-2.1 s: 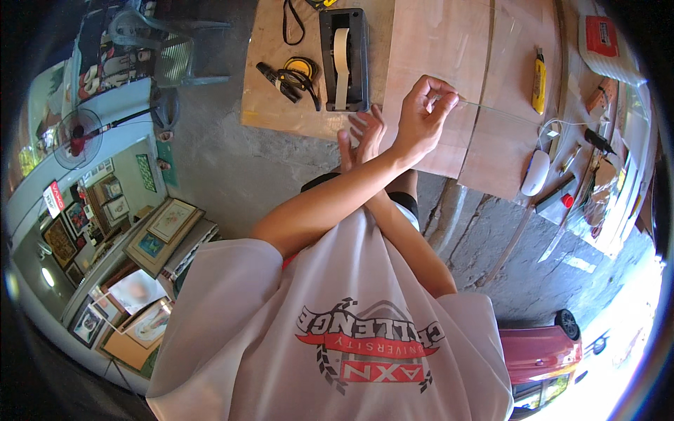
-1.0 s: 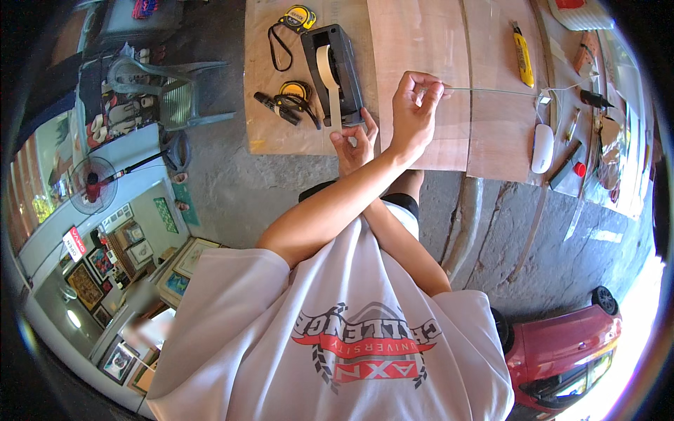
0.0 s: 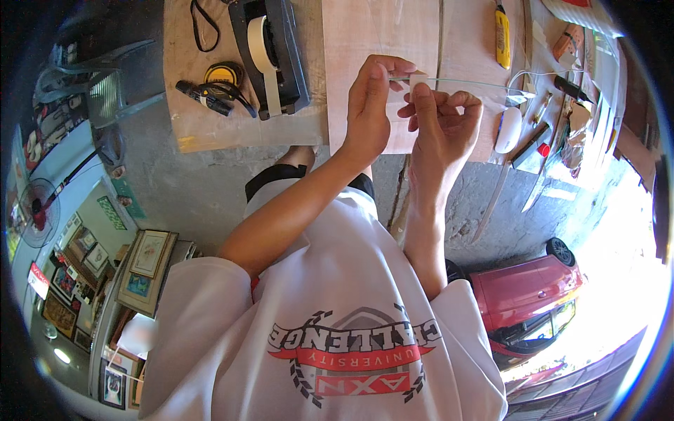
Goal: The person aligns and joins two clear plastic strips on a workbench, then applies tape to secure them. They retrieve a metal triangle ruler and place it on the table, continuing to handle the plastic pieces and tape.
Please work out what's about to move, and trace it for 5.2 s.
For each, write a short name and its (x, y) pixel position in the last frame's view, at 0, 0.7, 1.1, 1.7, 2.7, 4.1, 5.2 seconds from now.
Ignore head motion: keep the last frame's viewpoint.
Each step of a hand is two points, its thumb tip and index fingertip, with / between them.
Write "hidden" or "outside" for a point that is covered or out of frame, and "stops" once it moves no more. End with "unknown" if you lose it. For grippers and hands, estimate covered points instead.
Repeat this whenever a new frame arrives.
clear glass-like sheets: (458, 97) (466, 98) (469, 96) (471, 95) (456, 96) (452, 97) (441, 102)
short piece of masking tape: (418, 82) (401, 78) (399, 78) (392, 70) (394, 78) stops
left hand: (378, 64)/(405, 68) (379, 65)/(409, 66) (381, 64)/(407, 63) (382, 64)/(402, 54) (385, 96)/(394, 56) (390, 90)/(391, 73) (392, 93)/(392, 72)
right hand: (421, 89)/(446, 99) (406, 72)/(433, 92) (404, 68)/(432, 89) (402, 66)/(435, 81) (531, 78)/(521, 68) (534, 84)/(527, 71) (410, 91)/(409, 80)

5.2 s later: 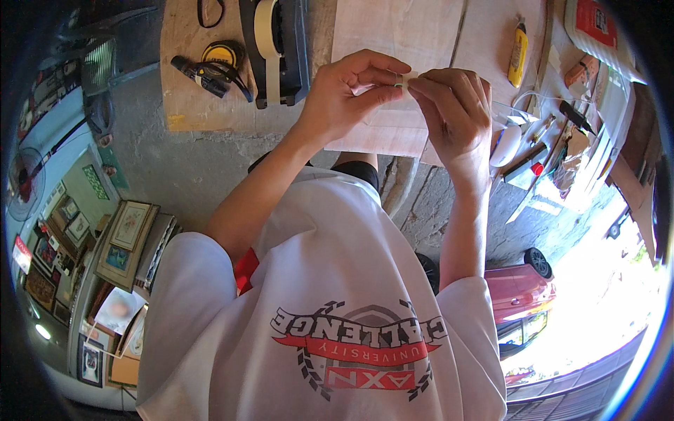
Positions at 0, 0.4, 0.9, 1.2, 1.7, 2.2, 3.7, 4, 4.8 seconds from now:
left hand: (398, 93)/(402, 71) (394, 90)/(400, 66) (392, 92)/(398, 67) (393, 91)/(398, 68) (393, 91)/(400, 67) (392, 88)/(399, 62) (386, 85)/(394, 61) stops
right hand: (418, 95)/(419, 84) (414, 90)/(416, 81) (411, 89)/(414, 78) (411, 88)/(413, 79) (409, 89)/(412, 78) (407, 89)/(410, 78) (405, 93)/(394, 94) (408, 97)/(404, 102) (409, 87)/(396, 98)

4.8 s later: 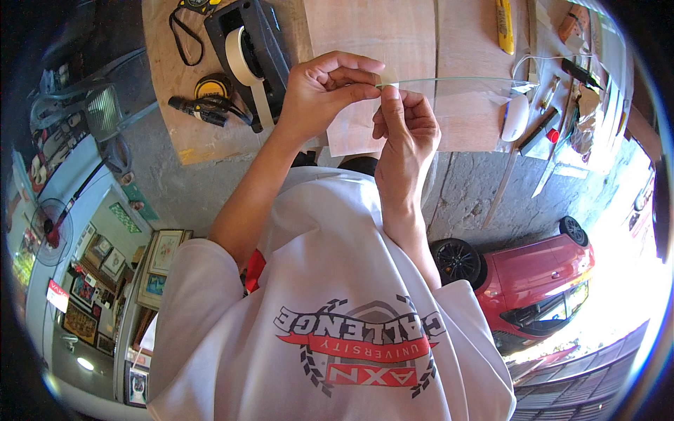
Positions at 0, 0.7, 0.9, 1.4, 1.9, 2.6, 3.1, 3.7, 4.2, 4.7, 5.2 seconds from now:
left hand: (370, 86)/(374, 66) (373, 90)/(377, 69) (374, 93)/(377, 69) (374, 99)/(378, 74) (375, 95)/(378, 77) (372, 86)/(378, 74) (371, 84)/(377, 72) (372, 84)/(377, 73) (372, 87)/(376, 74) (380, 111)/(378, 64) (375, 107)/(371, 60)
right hand: (394, 86)/(384, 100) (397, 93)/(388, 103) (397, 94)/(387, 104) (398, 98)/(388, 108) (397, 100)/(386, 116) (397, 95)/(390, 107) (404, 95)/(393, 108) (401, 96)/(389, 108) (383, 104)/(380, 117) (402, 106)/(389, 87) (402, 99)/(391, 76)

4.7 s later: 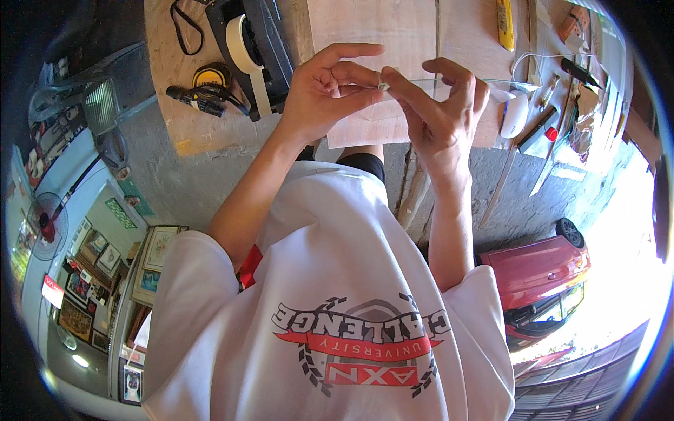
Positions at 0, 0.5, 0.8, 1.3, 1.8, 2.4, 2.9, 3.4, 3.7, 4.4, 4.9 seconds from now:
clear glass-like sheets: (448, 95) (463, 96) (463, 97) (461, 92) (469, 90) (460, 84) (460, 83) (469, 93) (463, 95) (462, 85) (461, 79)
short piece of masking tape: (384, 83) (390, 82) (391, 84) (386, 78) (380, 71) (385, 71) (386, 71) (388, 75) (389, 75) (382, 67) (377, 68)
left hand: (380, 100)/(379, 54) (375, 97)/(372, 50) (372, 97)/(368, 51) (359, 85)/(347, 56) (353, 74)/(340, 60) (384, 68)/(373, 69) (384, 64)/(376, 65) (388, 63)/(376, 65) (393, 64)/(382, 64) (404, 74)/(390, 60) (398, 77)/(386, 68)
right hand: (402, 96)/(390, 76) (402, 90)/(392, 65) (527, 96)/(550, 88) (529, 81)/(521, 76) (526, 72)/(521, 71) (527, 73)/(521, 71) (524, 71)/(521, 71) (453, 144)/(454, 140) (341, 170)/(336, 153) (376, 141)/(375, 137) (491, 123)/(492, 122)

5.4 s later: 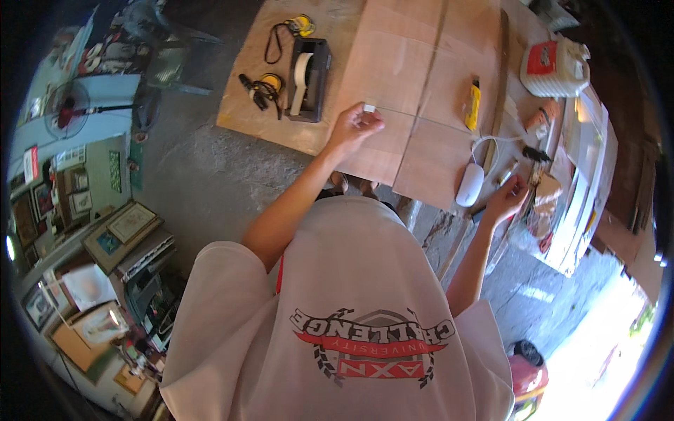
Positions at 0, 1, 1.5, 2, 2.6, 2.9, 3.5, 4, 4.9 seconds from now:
black and yellow tape measure: (271, 83) (286, 79) (372, 151) (401, 170) stops
long strip of masking tape: hidden hidden hidden hidden hidden hidden (310, 93) (310, 109) (301, 140)
left hand: (383, 126)/(378, 116) (394, 127)/(387, 125) (388, 126)/(380, 123) (381, 125)/(379, 118) (377, 125)/(371, 112) (312, 141)/(304, 134) (293, 123)/(299, 123) (293, 117)/(303, 121) (302, 117)/(309, 121)
right hand: (515, 178)/(516, 178) (270, 95)/(268, 77) (358, 174)/(392, 122) (398, 183)/(414, 160) (403, 184)/(423, 163) (370, 186)/(377, 182) (304, 101)/(308, 103) (305, 132)/(308, 134) (296, 159)/(295, 164)

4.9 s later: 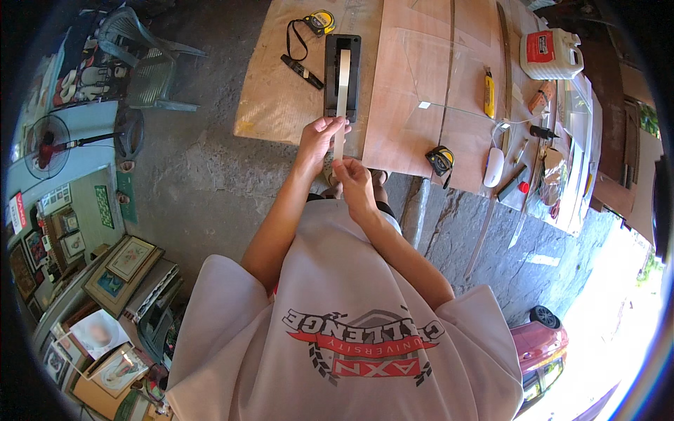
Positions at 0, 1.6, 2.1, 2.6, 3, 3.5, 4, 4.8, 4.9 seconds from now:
long strip of masking tape: (339, 142) (421, 159) (467, 140) (470, 126) (467, 119) stops
left hand: (340, 117)/(344, 121) (400, 145)/(392, 132) (439, 134)/(442, 128) (434, 123)/(441, 117) (436, 115)/(436, 110) stops
right hand: (336, 162)/(333, 168) (450, 188)/(451, 180) (494, 153)/(497, 148) (495, 136)/(501, 130) (489, 130)/(499, 120) stops

